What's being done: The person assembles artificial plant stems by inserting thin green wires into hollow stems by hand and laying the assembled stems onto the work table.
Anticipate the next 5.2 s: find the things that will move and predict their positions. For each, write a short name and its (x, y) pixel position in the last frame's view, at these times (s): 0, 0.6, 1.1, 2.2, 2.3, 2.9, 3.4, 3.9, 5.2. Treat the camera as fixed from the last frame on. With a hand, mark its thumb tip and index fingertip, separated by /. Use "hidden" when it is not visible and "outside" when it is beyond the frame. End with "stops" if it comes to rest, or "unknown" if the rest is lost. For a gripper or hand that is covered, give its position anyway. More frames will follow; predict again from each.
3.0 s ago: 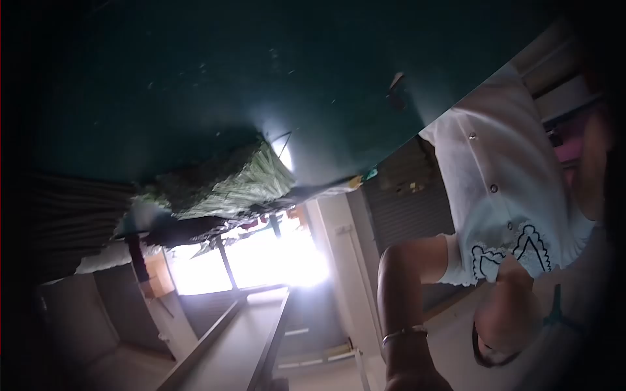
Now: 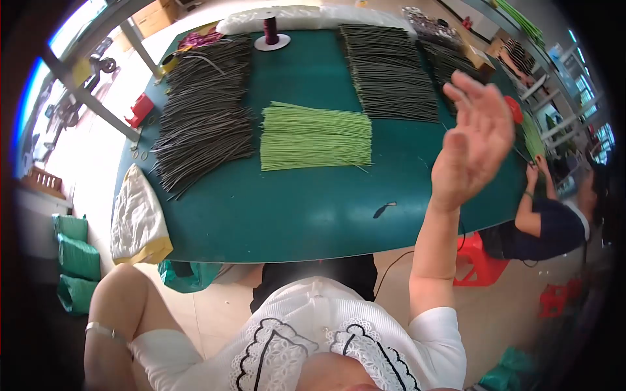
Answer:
right hand: (408, 127)/(436, 91) (325, 179)/(325, 156) (392, 286)/(388, 288) (349, 239)/(344, 243) (347, 253)/(341, 256) (348, 295)/(350, 291) (366, 179)/(371, 173) (371, 172)/(373, 169) (309, 167)/(307, 166)

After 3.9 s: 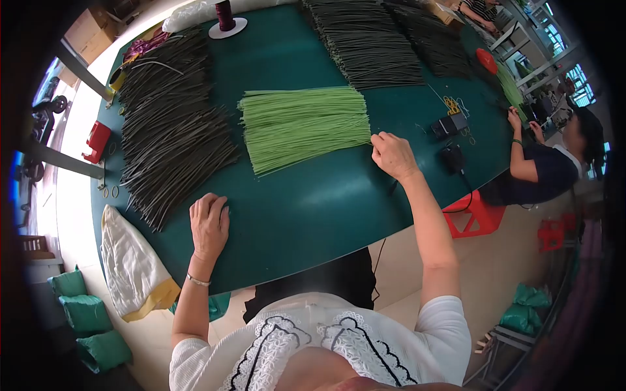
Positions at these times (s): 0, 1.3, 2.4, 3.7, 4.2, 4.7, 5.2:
dark hollow stem: hidden (187, 203) (192, 209) (220, 240) stops
thin green wire: hidden (306, 164) (294, 175) (299, 215) stops
dark hollow stem: hidden hidden hidden (196, 204) (187, 201) (206, 219) (206, 218)
left hand: (224, 209)/(222, 198) (214, 192)/(213, 188) (238, 195)/(239, 189) (249, 218)/(245, 214) (209, 176)/(203, 176) (231, 200)/(230, 192) (228, 198)/(229, 188)
right hand: (374, 149)/(376, 146) (310, 158)/(307, 158) (299, 175)/(299, 172) (310, 163)/(310, 160) (316, 154)/(314, 154) (311, 159)/(310, 157) (310, 160)/(310, 157)

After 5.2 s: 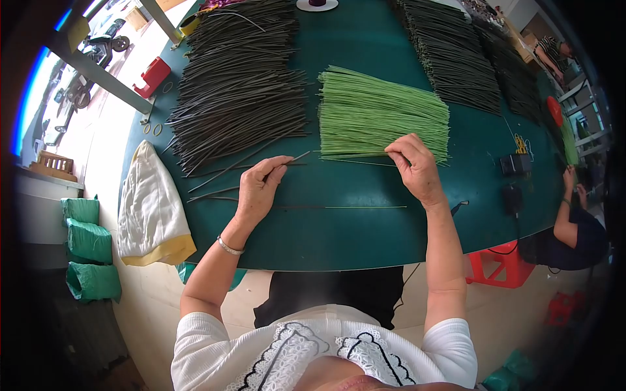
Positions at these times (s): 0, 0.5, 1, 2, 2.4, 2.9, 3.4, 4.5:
dark hollow stem: (252, 182) (254, 182) (275, 192) (263, 209) (263, 209) hidden hidden hidden
thin green wire: (383, 152) (379, 154) (388, 180) (366, 203) stops
dark hollow stem: (243, 166) (243, 166) (243, 166) (242, 169) (242, 169) (252, 179) (266, 197) (266, 197)
thin green wire: hidden hidden (383, 167) (377, 165) (377, 165) (366, 174) (359, 190) (359, 190)
dark hollow stem: (243, 159) (243, 159) (243, 159) (243, 159) (243, 159) (243, 159) (243, 173) hidden
left hand: (285, 168)/(289, 157) (287, 171)/(292, 162) (303, 190)/(303, 185) (292, 161)/(293, 156) (294, 161)/(296, 157) (308, 180)/(307, 174) (287, 149)/(279, 143) unknown
right hand: (387, 153)/(389, 150) (384, 157)/(386, 153) (353, 184)/(354, 179) (386, 168)/(386, 165) (385, 170)/(386, 165) (367, 176)/(363, 170) (386, 148)/(390, 141) (390, 155)/(391, 153)

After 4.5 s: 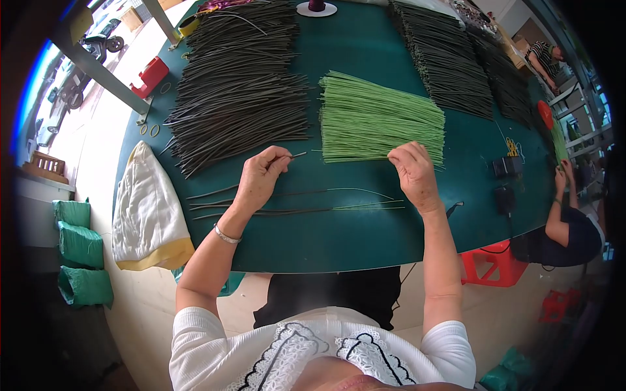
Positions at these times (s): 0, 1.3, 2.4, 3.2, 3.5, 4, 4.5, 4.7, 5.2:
thin green wire: (383, 156) (369, 203) (369, 203) (369, 203) hidden hidden hidden hidden hidden
dark hollow stem: hidden hidden (246, 173) (252, 173) (275, 198) (268, 205) hidden hidden hidden
thin green wire: hidden (388, 150) (377, 151) (375, 166) (371, 190) (371, 202) hidden hidden hidden
right hand: (391, 158)/(392, 156) (390, 147)/(393, 142) (384, 154)/(387, 153) (383, 164)/(385, 163) (345, 192)/(348, 188) (386, 156)/(390, 156) (380, 157)/(382, 154) (377, 159)/(379, 157) (376, 161)/(379, 158)

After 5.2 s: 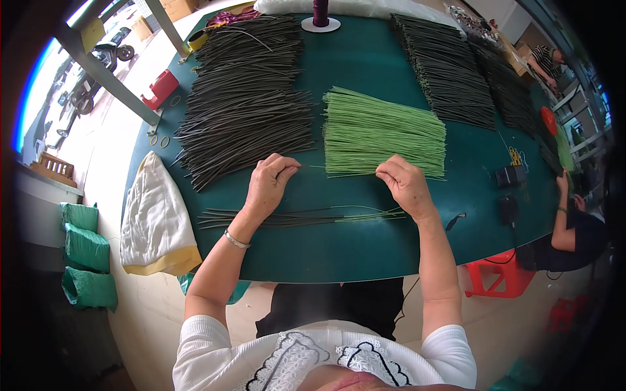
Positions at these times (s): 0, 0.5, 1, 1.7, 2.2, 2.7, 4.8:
dark hollow stem: (260, 169) (261, 173) (282, 183) (335, 155) (579, 158) (564, 169) hidden
thin green wire: (374, 172) (373, 174) (362, 187) (443, 191) (479, 198) (480, 190) hidden
left hand: (295, 169)/(296, 165) (295, 171)/(295, 168) (306, 184)/(303, 176) (261, 162)/(260, 152) (258, 161)/(257, 148) (250, 161)/(248, 150) (255, 162)/(251, 151)
right hand: (377, 175)/(379, 171) (376, 178)/(378, 175) (323, 188)/(322, 177) (426, 190)/(422, 188) (539, 181)/(540, 177) (532, 185)/(534, 184) unknown

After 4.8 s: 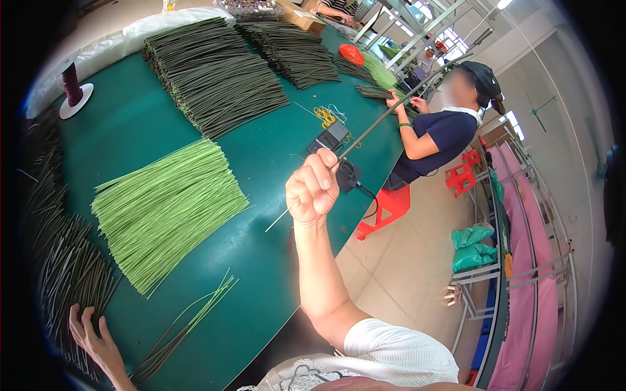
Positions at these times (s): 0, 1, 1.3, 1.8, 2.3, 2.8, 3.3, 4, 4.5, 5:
dark hollow stem: hidden (342, 108) (336, 102) (349, 134) (431, 177) (422, 169) (420, 168) (371, 151) (158, 347) (152, 353)
thin green wire: hidden (291, 207) (300, 237) (326, 280) (335, 293) (333, 292) (331, 296) (282, 292) (241, 285) (216, 293)
left hand: (96, 320)/(86, 311) (87, 307)/(74, 294) (200, 176)/(191, 144) (309, 44)/outside (377, 115)/(395, 84) (353, 123)/(375, 96) (348, 125)/(371, 97) (252, 140)/(253, 127) unknown

